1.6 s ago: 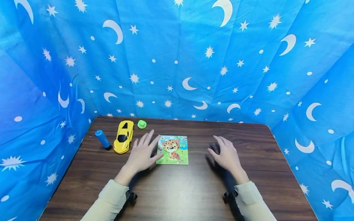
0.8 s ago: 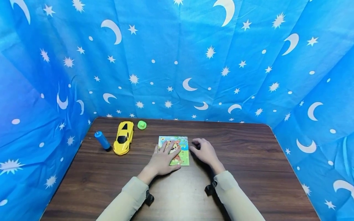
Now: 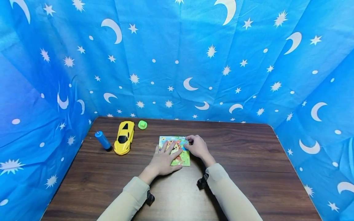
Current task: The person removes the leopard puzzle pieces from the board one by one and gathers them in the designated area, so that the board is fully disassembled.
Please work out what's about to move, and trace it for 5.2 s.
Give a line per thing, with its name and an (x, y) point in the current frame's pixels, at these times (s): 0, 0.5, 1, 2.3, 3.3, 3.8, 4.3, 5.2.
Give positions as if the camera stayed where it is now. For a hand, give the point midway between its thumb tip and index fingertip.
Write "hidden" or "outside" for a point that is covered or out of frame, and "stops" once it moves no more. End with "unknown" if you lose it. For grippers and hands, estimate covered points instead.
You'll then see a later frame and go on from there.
blue-green corner puzzle piece: (183, 142) (183, 142) (183, 141) (218, 144) stops
right hand: (187, 142) (187, 142) (187, 140) (225, 141) (222, 140) (201, 142) (185, 143) (181, 145)

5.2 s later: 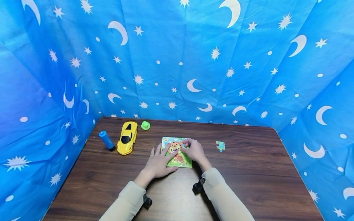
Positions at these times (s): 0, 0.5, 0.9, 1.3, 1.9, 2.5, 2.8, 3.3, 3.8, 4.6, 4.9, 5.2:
leopard forehead puzzle piece: (176, 142) (177, 142) (177, 142) (180, 142) (200, 142) (209, 143) stops
right hand: (184, 146) (184, 145) (185, 142) (188, 141) (209, 141) (219, 142) (220, 142) (217, 143) (204, 143) (180, 145) (176, 145) (174, 146)

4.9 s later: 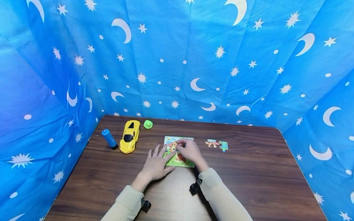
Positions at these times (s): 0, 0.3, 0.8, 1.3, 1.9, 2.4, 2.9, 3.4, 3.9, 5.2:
leopard ear corner puzzle piece: (170, 141) (170, 141) (170, 141) (170, 141) (170, 141) (174, 140) (185, 141) (195, 141) (199, 142) (199, 141)
right hand: (179, 144) (177, 145) (177, 146) (176, 145) (175, 143) (179, 141) (190, 141) (200, 142) (204, 142) (195, 149)

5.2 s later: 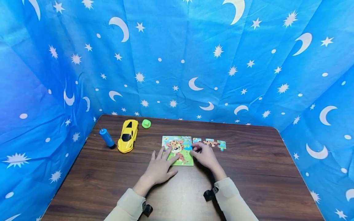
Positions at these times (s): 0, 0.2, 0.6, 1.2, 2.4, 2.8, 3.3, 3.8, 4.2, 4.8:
pond and grass puzzle piece: (187, 151) (187, 151) (187, 151) (187, 151) (187, 151) (187, 150) (188, 150) (198, 151) (216, 154) (222, 155)
right hand: (193, 148) (191, 150) (190, 151) (189, 151) (190, 150) (192, 147) (192, 146) (204, 148) (222, 150) (229, 152)

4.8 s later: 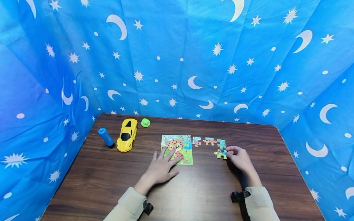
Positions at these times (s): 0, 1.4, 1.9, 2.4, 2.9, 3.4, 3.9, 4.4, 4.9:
right hand: (229, 151) (225, 149) (205, 148) (186, 149) (181, 150) (181, 148) (181, 148) (182, 147) (183, 146)

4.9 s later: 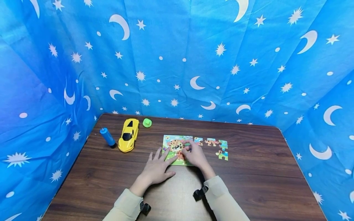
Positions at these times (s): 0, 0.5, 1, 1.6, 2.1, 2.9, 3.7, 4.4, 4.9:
leopard face puzzle piece: (179, 148) (190, 149) (208, 150) (212, 151) (212, 153) hidden (211, 153) stops
right hand: (185, 146) (197, 146) (215, 148) (219, 150) (220, 150) (205, 149) (179, 149) stops

